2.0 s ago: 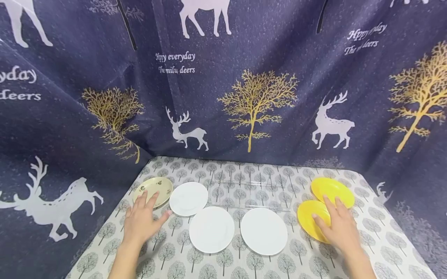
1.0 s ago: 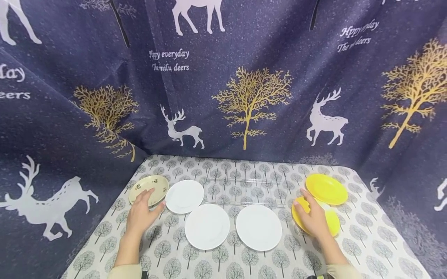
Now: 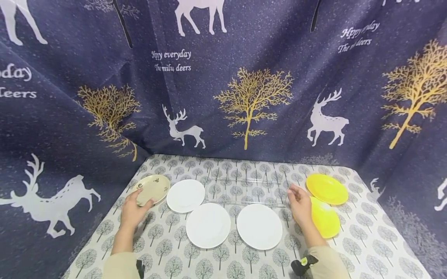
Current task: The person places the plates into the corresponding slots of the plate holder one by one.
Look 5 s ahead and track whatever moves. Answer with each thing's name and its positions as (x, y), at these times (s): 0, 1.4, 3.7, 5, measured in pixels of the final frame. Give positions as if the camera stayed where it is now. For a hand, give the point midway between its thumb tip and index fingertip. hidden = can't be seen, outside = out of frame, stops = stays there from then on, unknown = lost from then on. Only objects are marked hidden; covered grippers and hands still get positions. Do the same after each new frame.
beige patterned plate: (151, 190) (150, 190) (148, 187) (171, 177)
left hand: (144, 195) (134, 195) (127, 194) (152, 183)

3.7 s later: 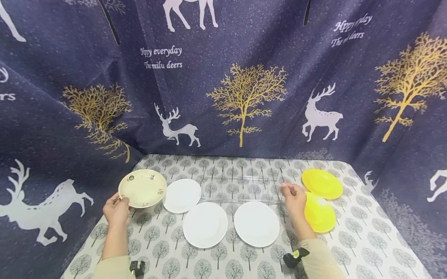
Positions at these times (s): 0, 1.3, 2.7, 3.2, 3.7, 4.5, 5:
beige patterned plate: (142, 188) (165, 178) (188, 168) (199, 167) (203, 167) (210, 178) (210, 179)
left hand: (121, 196) (145, 184) (171, 171) (186, 169) (193, 170) (204, 180) (205, 180)

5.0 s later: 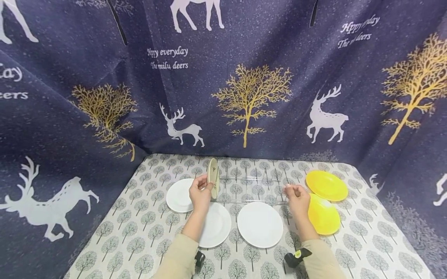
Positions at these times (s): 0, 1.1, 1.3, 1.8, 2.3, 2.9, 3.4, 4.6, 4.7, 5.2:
left hand: (209, 180) (194, 188) (190, 190) (177, 191) (169, 192) (166, 196) (167, 202) (161, 195) stops

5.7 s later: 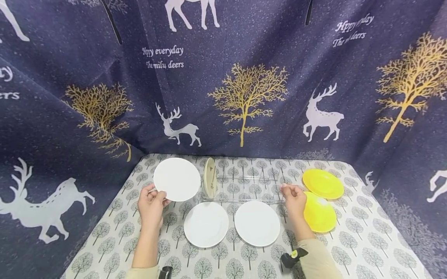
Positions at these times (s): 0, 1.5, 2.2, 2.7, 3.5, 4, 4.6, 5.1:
small white plate: (177, 179) (202, 164) (208, 166) (213, 171) (217, 179) stops
left hand: (159, 189) (190, 174) (200, 175) (206, 180) (213, 188) (214, 189) (214, 189) (214, 193)

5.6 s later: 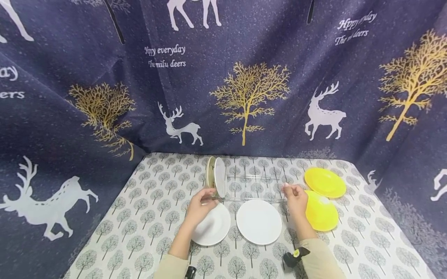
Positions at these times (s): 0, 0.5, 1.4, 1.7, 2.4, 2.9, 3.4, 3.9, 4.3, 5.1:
white plate: (210, 224) (210, 224) (210, 224) (210, 224) (208, 223) (207, 223) (204, 219) (207, 215) (209, 211) (213, 192)
left hand: (215, 197) (208, 200) (194, 206) (194, 211) (191, 213) (191, 214) (187, 212) (188, 212) (189, 208) (194, 194)

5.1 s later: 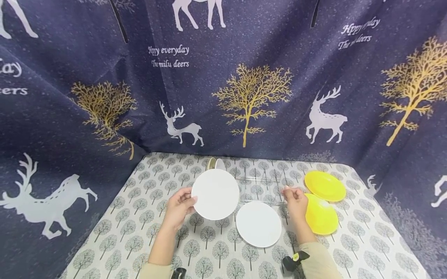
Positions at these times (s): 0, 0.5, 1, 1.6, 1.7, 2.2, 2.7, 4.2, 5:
white plate: (215, 194) (216, 180) (217, 166) (219, 163) (219, 165) (226, 170) (229, 175) stops
left hand: (194, 195) (197, 186) (201, 176) (211, 174) (212, 175) (221, 181) (226, 186) (228, 193) (234, 202)

